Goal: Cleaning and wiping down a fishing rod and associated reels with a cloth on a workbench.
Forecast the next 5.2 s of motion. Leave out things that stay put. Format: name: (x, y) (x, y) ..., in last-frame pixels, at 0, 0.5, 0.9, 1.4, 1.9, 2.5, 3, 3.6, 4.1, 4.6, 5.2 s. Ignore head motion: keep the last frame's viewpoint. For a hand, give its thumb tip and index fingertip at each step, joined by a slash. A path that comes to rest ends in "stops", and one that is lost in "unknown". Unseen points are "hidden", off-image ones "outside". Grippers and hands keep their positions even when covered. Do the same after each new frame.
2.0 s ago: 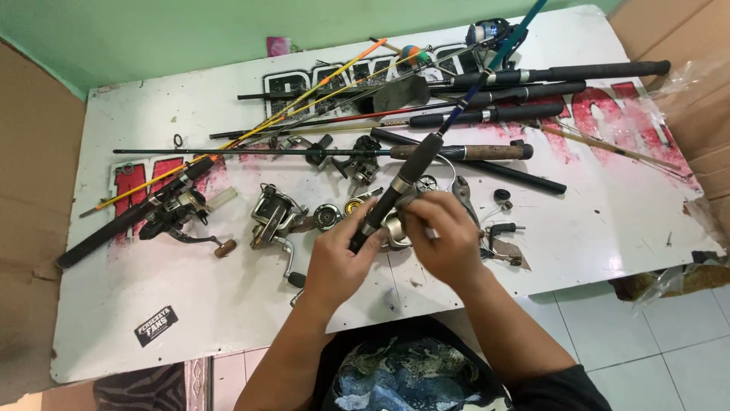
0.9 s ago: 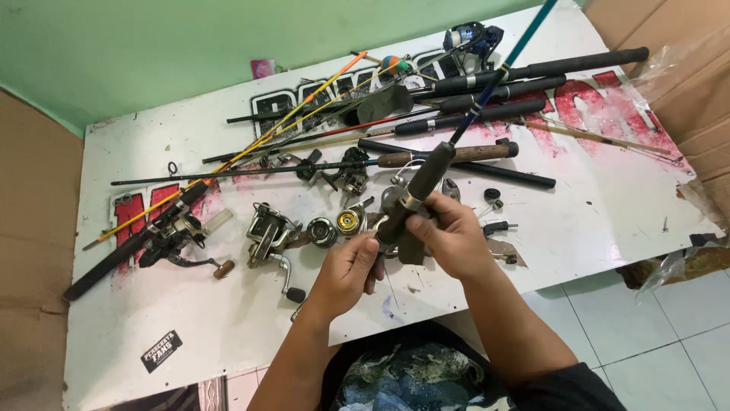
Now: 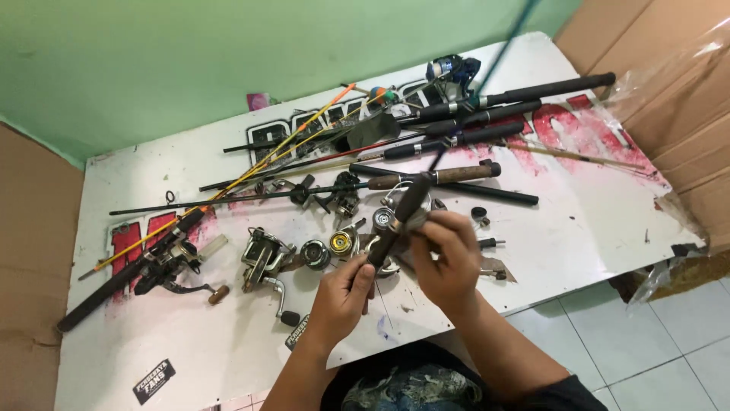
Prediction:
blue fishing rod with black grip: (415, 194) (412, 185) (425, 187) (424, 191) (411, 175) (427, 185) (428, 197) (432, 184) (423, 191) (390, 182) (404, 189)
grey-brown wiping cloth: (417, 234) (404, 236) (426, 226) (393, 240) (403, 235) (398, 238) (395, 252) (402, 241) (397, 245) (422, 216) (406, 238)
left hand: (372, 271)/(379, 266) (370, 267)/(379, 260) (381, 266)/(388, 268) (368, 263)/(393, 283) (376, 258)/(377, 247) (383, 267)/(383, 284) (368, 261)/(391, 290) (380, 260)/(381, 280) (368, 255)/(377, 277) (356, 253)/(371, 266) (371, 260)/(375, 251)
right hand: (412, 234)/(418, 229) (403, 233)/(410, 232) (418, 226)/(428, 219) (423, 232)/(426, 220) (410, 235)/(409, 221) (420, 231)/(422, 209) (423, 238)/(405, 209) (416, 223)/(410, 195) (416, 232)/(402, 204) (431, 204)/(452, 199) (401, 222)/(408, 219)

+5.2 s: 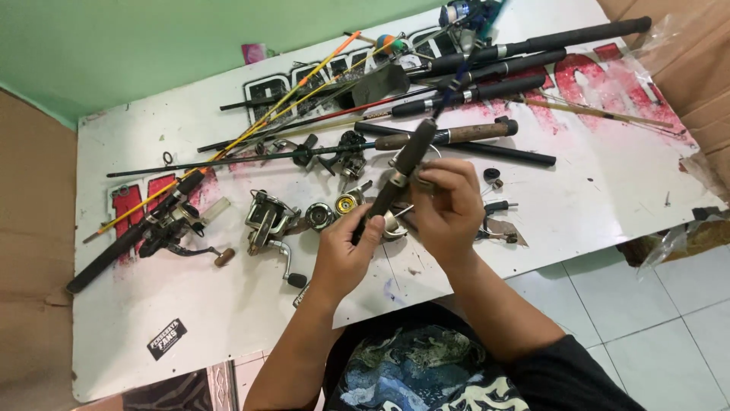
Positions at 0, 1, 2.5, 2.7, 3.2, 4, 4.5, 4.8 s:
blue fishing rod with black grip: (417, 143) (255, 159) (338, 135) (331, 140) (319, 134) (319, 147) (334, 145) (306, 142)
grey-brown wiping cloth: (420, 196) (442, 187) (457, 188) stops
large silver spinning reel with crank: (269, 220) (269, 220) (293, 213) (321, 211) (339, 199) (358, 194) (371, 201) (414, 182)
left hand: (380, 220)/(384, 211) (298, 235)/(304, 209) (294, 215)/(286, 215) (321, 213)/(314, 202) (380, 217)/(366, 183) (378, 218)/(370, 197) (379, 222)/(369, 200) (342, 215)/(335, 201)
right hand: (413, 180)/(421, 176) (440, 191)/(439, 170) (376, 235)/(368, 210) (378, 235)/(374, 209) (365, 240)/(370, 206) (373, 225)/(372, 195) (378, 222)/(377, 192) (436, 170)/(443, 150)

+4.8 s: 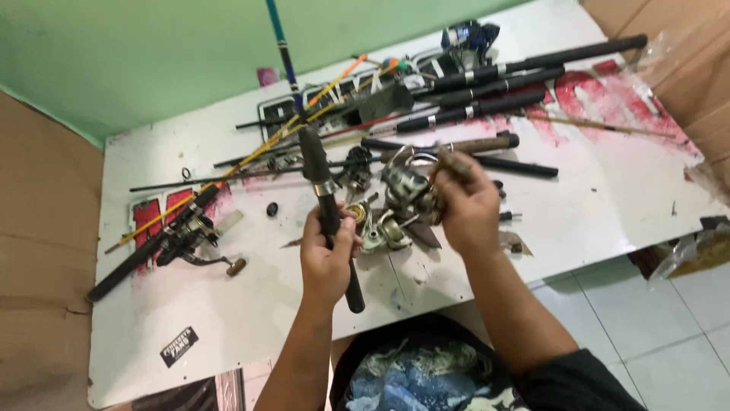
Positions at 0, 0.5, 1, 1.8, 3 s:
blue fishing rod with black grip: (313, 152) (296, 163) (307, 159) (335, 190) (340, 196)
large silver spinning reel with crank: (415, 187) (417, 186) (405, 179) (406, 181) (362, 196)
left hand: (347, 220)/(340, 207) (327, 218)/(324, 213) (329, 215)/(331, 209) (322, 235)/(312, 224) (393, 237)/(327, 174)
right hand: (436, 175)/(442, 156) (455, 167)/(454, 150) (408, 194)/(414, 180) (411, 197)/(413, 185) (377, 212)/(370, 201)

